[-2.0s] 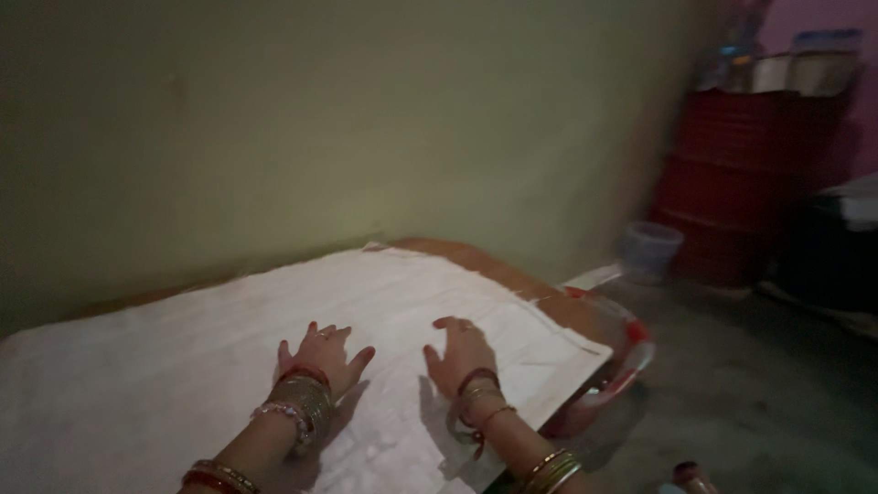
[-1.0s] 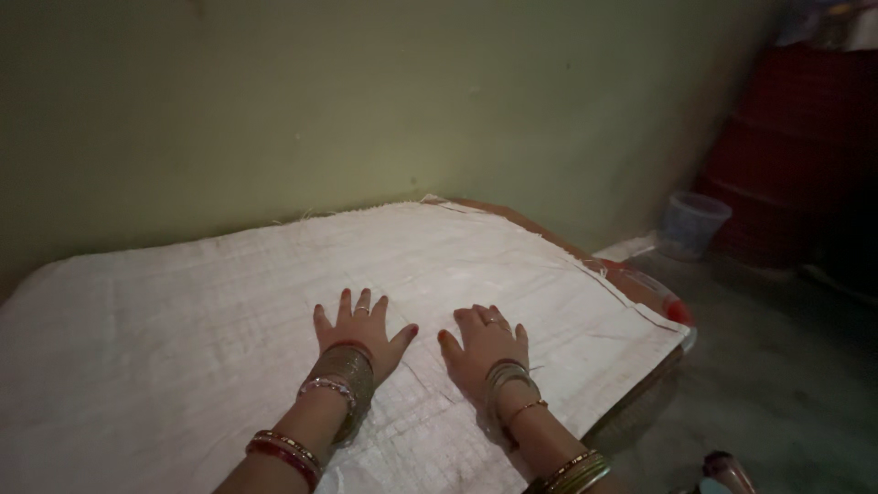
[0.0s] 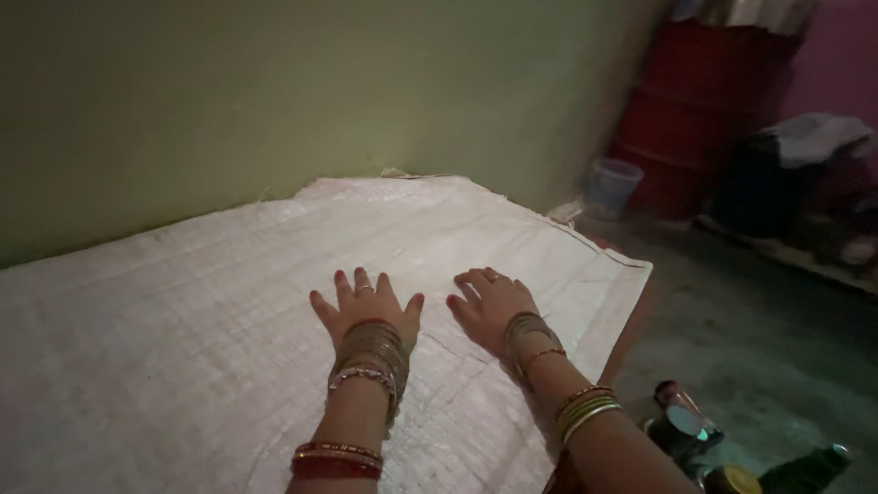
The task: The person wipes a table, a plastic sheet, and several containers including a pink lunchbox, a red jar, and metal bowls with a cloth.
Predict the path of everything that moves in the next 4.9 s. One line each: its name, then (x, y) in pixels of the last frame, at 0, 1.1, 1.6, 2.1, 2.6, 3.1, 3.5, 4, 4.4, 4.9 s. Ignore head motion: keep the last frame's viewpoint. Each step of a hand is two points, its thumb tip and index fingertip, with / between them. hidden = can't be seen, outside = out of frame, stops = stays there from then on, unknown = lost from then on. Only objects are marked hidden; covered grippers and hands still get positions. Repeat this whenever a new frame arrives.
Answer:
white woven plastic sheet: (302, 336) (334, 330) (211, 362) stops
orange cloth: hidden hidden hidden (640, 482) (640, 482) (640, 484) (670, 490) (720, 459) (789, 432) (837, 258)
left hand: (417, 298)/(379, 277) (424, 309)/(394, 285) (520, 288)/(513, 276) (644, 388)/(647, 376) outside/(625, 458) outside outside (653, 466)/(626, 446) (701, 411)/(691, 404) (707, 263)/(694, 232)
right hand: (452, 298)/(460, 281) (453, 299)/(469, 289) (527, 273)/(523, 271) (665, 366)/(663, 361) outside/(664, 486) outside outside outside/(680, 468) (692, 457)/(724, 401) (738, 254)/(743, 238)

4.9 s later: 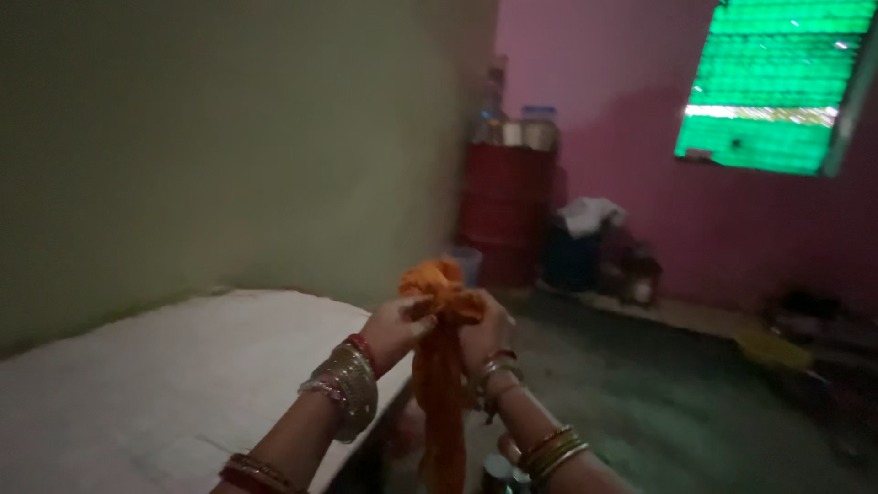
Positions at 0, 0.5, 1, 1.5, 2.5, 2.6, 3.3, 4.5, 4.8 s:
orange cloth: (439, 309) (220, 319) (145, 409) outside outside outside outside (17, 353) outside
left hand: (433, 320)/(435, 300) (210, 341)/(215, 320) outside outside outside outside outside outside outside
right hand: (455, 311)/(459, 300) (262, 296)/(265, 283) (215, 384)/(228, 357) outside outside (6, 485)/outside outside (10, 377)/(30, 338) outside

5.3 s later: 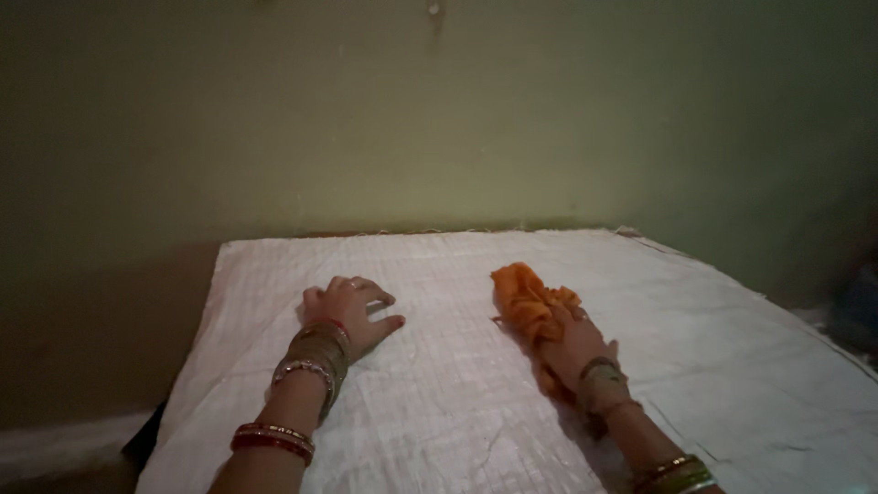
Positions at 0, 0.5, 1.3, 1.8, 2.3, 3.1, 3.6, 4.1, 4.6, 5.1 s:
orange cloth: (535, 313) (405, 403) (450, 429) (590, 397) (505, 466) (614, 390) (762, 384) (634, 346) (713, 328) (632, 287)
left hand: (401, 323)/(389, 307) (394, 318)/(383, 312) (427, 349)/(433, 333) (470, 369)/(439, 339) (488, 365)/(452, 331) (548, 330)/(529, 313) (577, 344)/(553, 324) (576, 316)/(561, 315) (587, 300)/(567, 293) (573, 297)/(553, 270)
right hand: (528, 337)/(537, 296) (406, 471)/(395, 393) (456, 481)/(447, 428) (610, 444)/(599, 405) outside/(507, 473) (629, 438)/(618, 390) (764, 409)/(759, 380) (635, 379)/(633, 358) (702, 348)/(698, 338) (638, 300)/(624, 293)

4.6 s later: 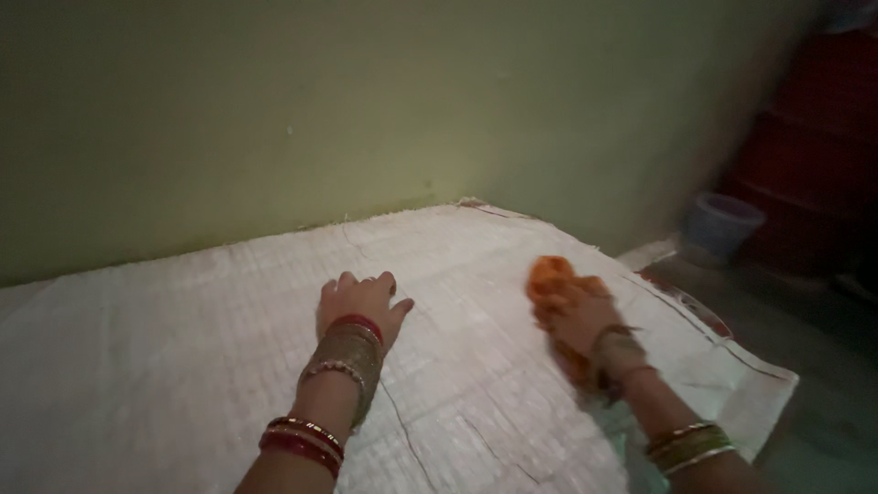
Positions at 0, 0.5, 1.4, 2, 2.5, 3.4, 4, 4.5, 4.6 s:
orange cloth: (562, 295) (476, 268) (481, 237) (438, 222) (504, 259) (552, 349) (475, 358) stops
left hand: (411, 305)/(391, 298) (399, 301)/(378, 268) (390, 299)/(362, 266) (391, 299)/(360, 263) (394, 305)/(360, 271) (457, 357)/(433, 299) (427, 349)/(431, 331) (427, 338)/(432, 322) (427, 339)/(432, 312)
right hand: (554, 319)/(550, 308) (483, 282)/(470, 276) (475, 263)/(473, 255) (447, 255)/(430, 244) (518, 296)/(511, 287) (551, 381)/(528, 348) (478, 411)/(478, 362) (466, 403)/(471, 357) (469, 410)/(473, 359)

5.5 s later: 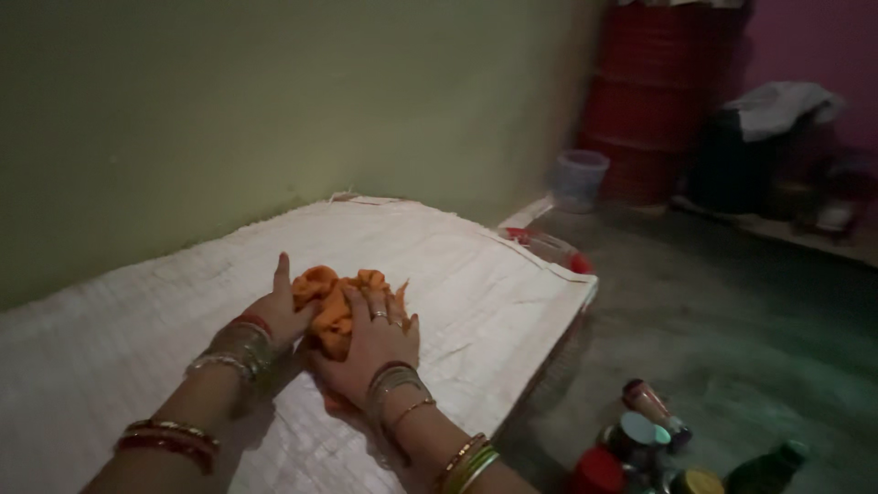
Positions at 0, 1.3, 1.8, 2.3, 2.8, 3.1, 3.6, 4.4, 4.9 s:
orange cloth: (336, 309) hidden hidden hidden hidden hidden (372, 396) (372, 396) (258, 313)
pink lunchbox: hidden outside outside outside outside outside (798, 392) (394, 268) (108, 342)
left hand: (316, 305)/(281, 254) outside outside outside outside outside/(813, 481) (798, 477)/(740, 338) (407, 364)/(370, 230) (168, 414)/(103, 303)
right hand: (309, 359)/(350, 286) outside outside outside outside outside (783, 360)/(800, 369) (406, 236)/(450, 248) (296, 284)/(329, 256)

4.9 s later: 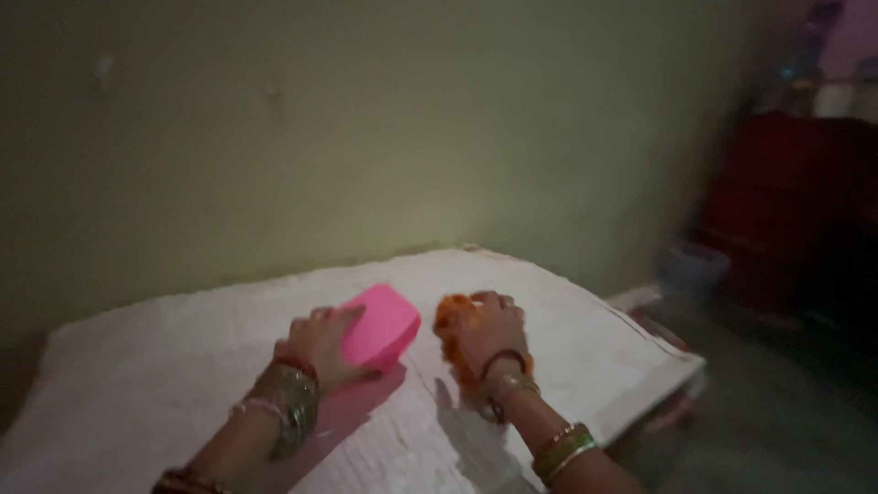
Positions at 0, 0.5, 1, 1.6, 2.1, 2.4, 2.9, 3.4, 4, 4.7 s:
orange cloth: (461, 329) (464, 325) (430, 313) (387, 312) (366, 308) (337, 329) (338, 324) (390, 312) (411, 330) (404, 321)
pink lunchbox: (370, 329) (353, 352) (352, 341) (358, 339) (366, 339) (374, 314) (366, 338) (365, 337) (368, 344) (375, 342)
left hand: (385, 378)/(357, 308) (364, 379)/(340, 326) (361, 377)/(325, 319) (376, 372)/(310, 314) (383, 373)/(334, 315) (362, 325)/(359, 318) (376, 367)/(348, 336) (381, 372)/(330, 331) (370, 343)/(339, 306) (360, 370)/(353, 314)
right hand: (454, 320)/(475, 306) (447, 333)/(480, 293) (427, 324)/(439, 296) (389, 312)/(406, 306) (363, 323)/(368, 310) (361, 358)/(347, 335) (348, 344)/(340, 328) (395, 302)/(397, 298) (424, 334)/(423, 292) (411, 314)/(399, 297)

